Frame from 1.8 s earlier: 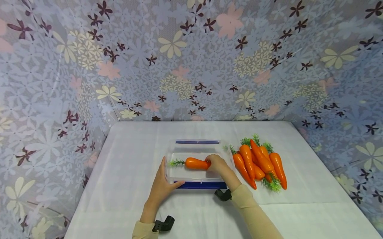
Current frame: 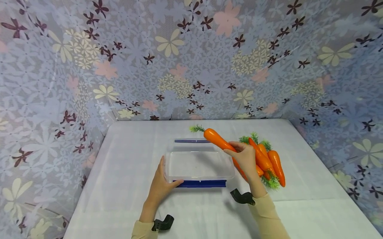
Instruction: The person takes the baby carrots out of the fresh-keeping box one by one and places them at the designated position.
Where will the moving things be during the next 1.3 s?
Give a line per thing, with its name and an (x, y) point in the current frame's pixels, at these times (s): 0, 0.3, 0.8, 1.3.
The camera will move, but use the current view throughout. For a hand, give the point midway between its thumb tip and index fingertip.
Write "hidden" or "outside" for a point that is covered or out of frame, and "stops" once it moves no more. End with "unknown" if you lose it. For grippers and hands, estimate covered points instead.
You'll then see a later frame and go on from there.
orange carrot with green leaves: (218, 140) (234, 140) (252, 148) (255, 151)
right hand: (230, 145) (245, 146) (263, 155) (263, 157)

